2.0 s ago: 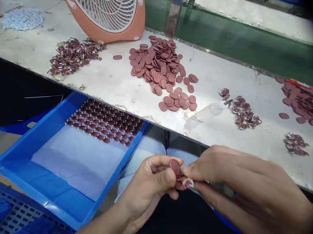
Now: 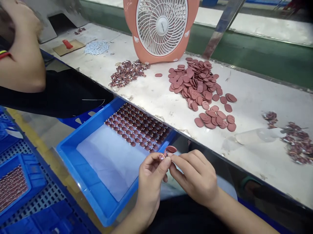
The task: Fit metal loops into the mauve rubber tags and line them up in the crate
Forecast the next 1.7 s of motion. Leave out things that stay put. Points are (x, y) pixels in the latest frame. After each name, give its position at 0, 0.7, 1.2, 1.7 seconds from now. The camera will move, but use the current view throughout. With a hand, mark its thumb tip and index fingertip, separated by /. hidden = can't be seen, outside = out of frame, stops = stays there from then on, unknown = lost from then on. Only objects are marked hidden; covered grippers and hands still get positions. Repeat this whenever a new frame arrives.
mauve oval rubber tag: (171, 150) (132, 148) (133, 147) hidden
small brown and white insert: (164, 156) (130, 151) (132, 149) hidden
left hand: (170, 158)/(166, 160) (136, 148)/(134, 148) (137, 146)/(135, 147) (202, 125)/(202, 117)
right hand: (172, 163)/(169, 159) (195, 167)/(190, 164) (204, 165)/(200, 160) (237, 139)/(254, 134)

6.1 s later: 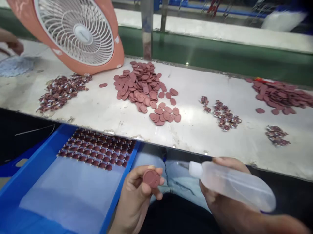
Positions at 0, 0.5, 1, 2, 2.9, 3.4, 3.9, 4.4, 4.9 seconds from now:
translucent glue bottle: (232, 185) (191, 126) stops
mauve oval rubber tag: (152, 178) (152, 175) (153, 171) (163, 195) (163, 192) (161, 201) (153, 190) (154, 190) (142, 198)
small brown and white insert: hidden hidden (226, 133) (169, 188) (168, 195) (174, 214) (168, 206) (163, 199) (149, 207)
right hand: (285, 213)/(211, 160) (190, 135)/(198, 114) (225, 130)/(229, 131) (172, 192)/(165, 189) (174, 196)/(167, 195) (185, 223)/(166, 220) unknown

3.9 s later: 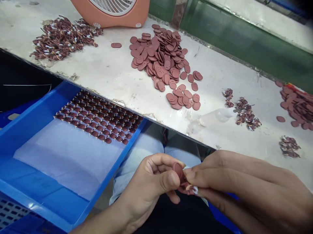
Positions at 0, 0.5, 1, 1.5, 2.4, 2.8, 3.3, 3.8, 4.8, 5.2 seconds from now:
translucent glue bottle: (214, 118) (214, 118) (214, 118) (214, 118) (214, 118) (214, 118) (214, 118) (214, 118) (197, 148) (250, 176)
mauve oval rubber tag: (179, 173) (175, 172) (164, 177) (154, 175) (120, 144) (105, 147) (106, 146) (108, 146) (115, 144) (115, 144)
small brown and white insert: (190, 192) (184, 184) (172, 190) (159, 180) (113, 149) (102, 150) (105, 149) hidden hidden hidden
mauve oval rubber tag: hidden hidden hidden hidden hidden hidden hidden hidden (166, 152) (153, 155)
left hand: (182, 172)/(181, 172) (176, 171)/(177, 175) (161, 174)/(170, 174) (147, 165)/(164, 173) (118, 149)/(118, 150) (109, 146)/(108, 146) (111, 144)/(110, 145) (166, 99)/(169, 93) (170, 163)/(172, 146) (146, 156)/(161, 142)

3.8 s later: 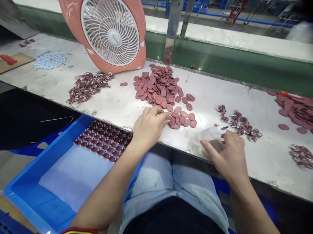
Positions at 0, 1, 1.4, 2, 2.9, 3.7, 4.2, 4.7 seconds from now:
translucent glue bottle: (209, 135) (198, 165) (248, 192) (239, 217) hidden hidden hidden (256, 194)
mauve oval rubber tag: hidden (168, 171) (157, 175) (165, 188) (165, 186) (165, 187) (166, 186) (163, 180)
left hand: (166, 122)/(168, 116) (172, 181)/(173, 165) (151, 176)/(164, 162) (161, 197)/(167, 177) (161, 196)/(167, 177) (162, 196)/(168, 176) (162, 195)/(168, 177) (160, 186)/(165, 170)
right hand: (202, 140)/(213, 131) (193, 173)/(198, 154) (224, 192)/(225, 168) outside/(214, 189) unknown

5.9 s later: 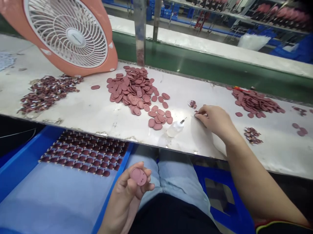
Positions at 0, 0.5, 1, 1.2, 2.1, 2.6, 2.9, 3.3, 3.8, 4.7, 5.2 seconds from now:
mauve oval rubber tag: (139, 176) (147, 191) (147, 196) (149, 194) (152, 191) (152, 201) (152, 202) (153, 186) (153, 190) (138, 184) (124, 164)
small brown and white insert: (198, 113) (167, 177) (155, 188) (156, 191) (156, 193) (164, 225) (160, 208) (157, 192) (156, 194) (137, 186) (120, 175)
left hand: (134, 177)/(141, 164) (141, 190)/(153, 176) (143, 197)/(153, 182) (146, 193)/(156, 181) (150, 188)/(157, 195) (153, 211)/(159, 193) (154, 215)/(160, 194) (151, 182)/(161, 180) (150, 185)/(160, 183) (130, 177)/(141, 181) (123, 179)/(121, 178)
right hand: (197, 114)/(198, 114) (169, 181)/(164, 178) (156, 195)/(154, 193) (159, 196)/(154, 195) (161, 197)/(161, 201) (165, 211)/(163, 215) unknown

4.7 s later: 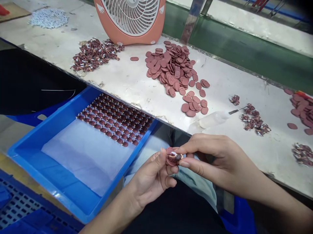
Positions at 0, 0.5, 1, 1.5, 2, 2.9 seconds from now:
translucent glue bottle: (213, 120) (213, 120) (213, 120) (213, 120) (213, 120) (224, 131)
mauve oval rubber tag: (171, 157) (157, 135) (115, 144) (125, 147) hidden hidden
small brown and white insert: (176, 157) (152, 144) (112, 146) (123, 150) hidden hidden
left hand: (165, 147)/(173, 155) (156, 148)/(151, 147) (119, 144)/(117, 146) (129, 147)/(128, 148) (133, 137)/(131, 132) (192, 131)/(197, 138)
right hand: (180, 159)/(174, 157) (159, 148)/(157, 143) (161, 152)/(156, 148) (172, 153)/(167, 149) (208, 138)/(220, 129) (199, 136)/(206, 132)

